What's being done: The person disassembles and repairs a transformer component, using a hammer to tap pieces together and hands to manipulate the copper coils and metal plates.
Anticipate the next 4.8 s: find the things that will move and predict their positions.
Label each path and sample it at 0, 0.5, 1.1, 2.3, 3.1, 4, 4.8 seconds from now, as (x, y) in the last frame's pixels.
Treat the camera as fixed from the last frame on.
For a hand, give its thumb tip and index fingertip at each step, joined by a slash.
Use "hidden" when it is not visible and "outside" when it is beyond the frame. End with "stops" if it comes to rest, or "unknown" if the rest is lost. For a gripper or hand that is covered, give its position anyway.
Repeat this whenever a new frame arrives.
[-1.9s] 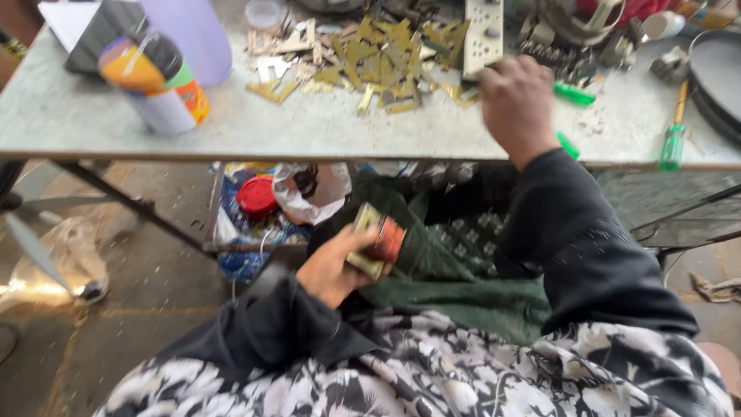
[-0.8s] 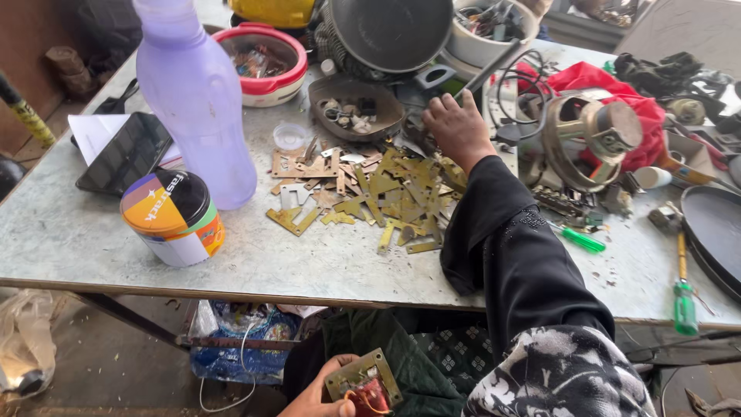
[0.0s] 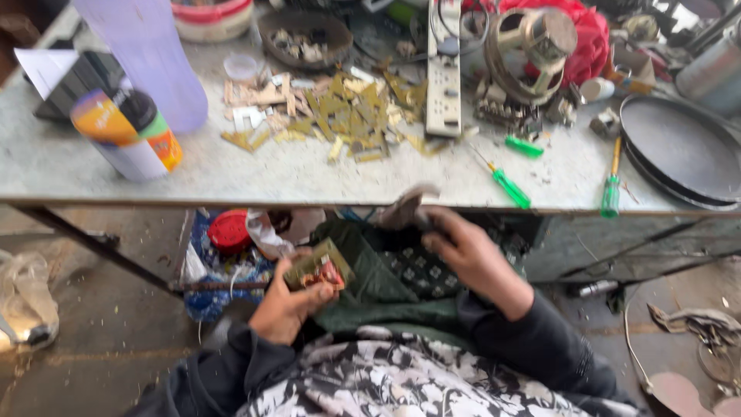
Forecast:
small transformer with copper coil: (318, 272) (365, 267) (353, 277) (347, 271) (384, 291) (379, 284) (396, 321)
claw hammer with dark handle: (426, 220) (595, 296) (429, 288) (410, 282) (464, 302) (452, 293) (447, 322)
left hand: (328, 287)/(315, 254) (380, 297)/(363, 237) (364, 307)/(351, 237) (360, 281)/(347, 254) (397, 318)/(389, 269) (387, 317)/(375, 268) (398, 354)/(398, 301)
right hand: (428, 240)/(426, 214) (493, 311)/(504, 276) (434, 314)/(435, 282) (415, 311)/(411, 273) (467, 329)/(469, 289) (456, 320)/(453, 288) (421, 320)/(419, 312)

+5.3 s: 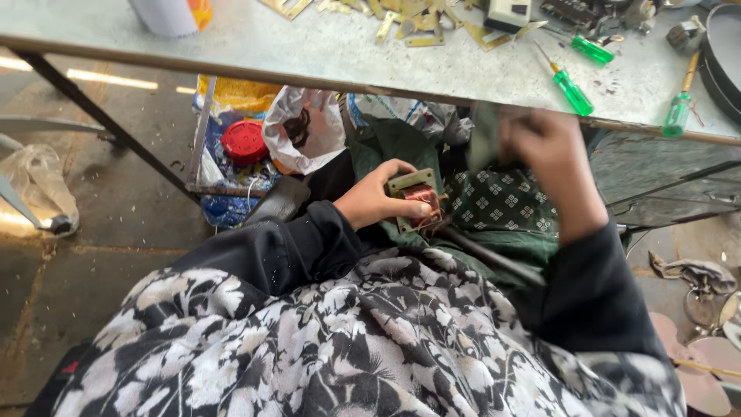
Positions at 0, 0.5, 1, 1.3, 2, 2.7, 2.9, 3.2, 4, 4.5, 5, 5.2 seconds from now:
small transformer with copper coil: (416, 199) (395, 177) (399, 158) (421, 169) (411, 184) (423, 193) (428, 209) (438, 254) (424, 190) (412, 174) (415, 168) (428, 172)
claw hammer with dark handle: (480, 251) (456, 222) (496, 195) (500, 199) (491, 192) (530, 260) (530, 260) (530, 260) (476, 223) (529, 183) (614, 182) (501, 179)
left hand: (425, 209)/(421, 175) (388, 167)/(387, 164) (411, 182)/(391, 145) (428, 198)/(419, 148) (420, 194)/(408, 163) (424, 195)/(415, 178) (435, 218)/(434, 203) (437, 279)/(445, 240) (423, 195)/(429, 184) (425, 204)/(412, 153) (423, 199)/(413, 144) (427, 204)/(426, 149)
right hand: (505, 126)/(499, 129) (451, 238)/(462, 229) (497, 211)/(503, 204) (494, 213)/(504, 187) (485, 213)/(495, 189) (451, 222)/(446, 192) (457, 215)/(446, 197) (466, 218)/(458, 192) (475, 239)/(481, 223) (524, 218)/(534, 185) (557, 234)/(585, 183) (504, 227)/(510, 185)

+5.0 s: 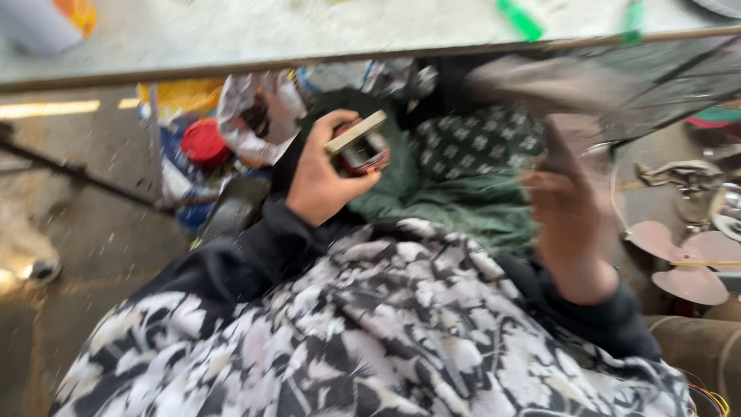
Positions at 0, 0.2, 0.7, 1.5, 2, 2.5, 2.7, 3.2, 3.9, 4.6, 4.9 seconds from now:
small transformer with copper coil: (359, 145) (373, 147) (374, 150) (388, 165) (370, 162) (356, 146) (356, 144) (370, 161) (371, 155) (360, 151) (399, 186)
claw hammer with dark handle: (556, 127) (446, 143) (446, 148) (439, 191) (435, 213) (424, 197) (428, 198) (473, 151) (618, 162) (436, 163) (448, 207)
thin E-shaped metal plate: hidden hidden hidden (398, 160) (439, 108) (352, 5) stops
left hand: (374, 176)/(352, 119) (379, 181)/(365, 123) (383, 182)/(364, 116) (389, 201)/(379, 115) (379, 188)/(368, 128) (357, 148)/(367, 134) (358, 151)/(369, 134) (383, 196)/(365, 104) (385, 187)/(356, 93) (373, 185)/(348, 95) (397, 219)/(408, 133)
right hand: (510, 192)/(528, 133) (461, 192)/(458, 147) (466, 197)/(467, 153) (418, 163)/(423, 154) (457, 99)/(460, 91) (431, 212)/(439, 199) (435, 218)/(443, 204) (486, 174)/(484, 160) (565, 175)/(549, 163) (447, 189)/(447, 169) (441, 189)/(440, 156)

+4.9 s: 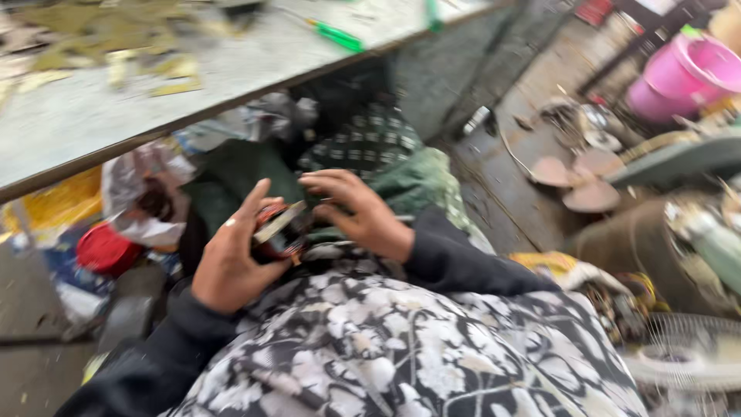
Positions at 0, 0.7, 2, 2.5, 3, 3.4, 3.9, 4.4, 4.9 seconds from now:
small transformer with copper coil: (281, 229) (295, 250) (298, 241) (263, 227) (223, 198) (249, 207) (245, 207) (236, 213) (222, 205)
claw hammer with dark handle: (359, 232) (359, 232) (359, 232) (352, 225) (344, 218) (354, 208) (391, 159) (391, 157) (355, 187)
thin E-shaped metal plate: (296, 218) (299, 238) (237, 60) hidden hidden hidden hidden hidden hidden
left hand: (291, 260)/(265, 180) (314, 268)/(283, 207) (317, 263)/(294, 208) (290, 251)/(250, 192) (250, 220)/(221, 178) (269, 232)/(245, 181) (269, 236)/(226, 171) (263, 244)/(210, 173) (252, 236)/(217, 181)
right hand: (326, 216)/(312, 187) (320, 243)/(302, 231) (298, 56)/(284, 29) (295, 218)/(267, 200) (348, 238)/(347, 215) (356, 233)/(354, 219) (385, 207)/(373, 195) (392, 214)/(385, 162) (368, 220)/(358, 187)

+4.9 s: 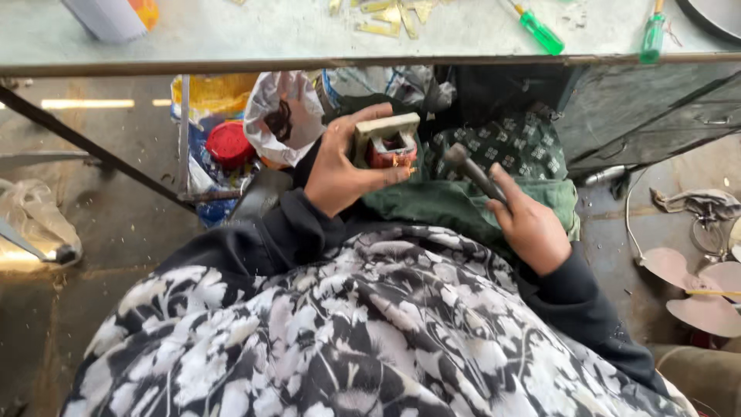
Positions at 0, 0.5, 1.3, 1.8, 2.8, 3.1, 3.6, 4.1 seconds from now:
small transformer with copper coil: (389, 140) (382, 144) (410, 216) (404, 197) (399, 142) (385, 141) (393, 138) (410, 168)
claw hammer with dark handle: (478, 176) (451, 204) (456, 197) (464, 181) (627, 137) (483, 182) (458, 200) hidden
left hand: (403, 178)/(392, 116) (378, 135)/(385, 136) (399, 242)/(407, 184) (408, 230)/(403, 185) (411, 181)/(395, 114) (407, 166)/(388, 98) (368, 121)/(402, 126) (424, 209)/(404, 142)
right hand: (491, 210)/(496, 175) (471, 222)/(468, 202) (469, 212)/(466, 192) (476, 204)/(476, 183) (598, 192)/(580, 182) (487, 212)/(490, 168) (472, 213)/(466, 187) (444, 188)/(442, 153)

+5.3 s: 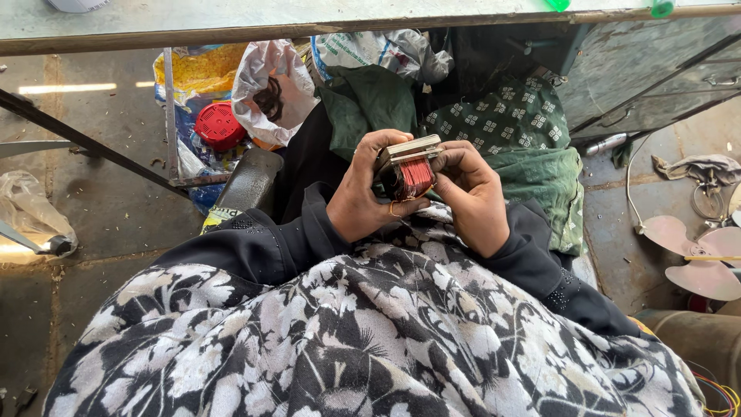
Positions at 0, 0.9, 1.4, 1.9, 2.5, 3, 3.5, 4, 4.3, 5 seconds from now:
small transformer with copper coil: (409, 168) (417, 193) (420, 205) (425, 210) (429, 212) (424, 203) (420, 209) (427, 210) (419, 202) (387, 169)
claw hammer with dark handle: hidden hidden (418, 167) (418, 167) (418, 167) (418, 167) (418, 167) (418, 167) (418, 167) (438, 184)
left hand: (425, 208)/(403, 139) (427, 228)/(420, 171) (427, 241)/(430, 188) (414, 208)/(429, 179) (415, 209)/(431, 182) (412, 196)/(422, 173) (404, 199)/(415, 182) (412, 203)/(417, 186) (428, 231)/(418, 184) (397, 172)/(390, 156)
right hand: (434, 178)/(434, 166) (446, 182)/(428, 167) (441, 189)/(435, 181) (446, 195)/(440, 189) (451, 195)/(443, 192) (440, 192)/(431, 174) (437, 200)/(430, 182) (442, 199)/(439, 186) (437, 192)/(432, 174) (447, 201)/(449, 178)

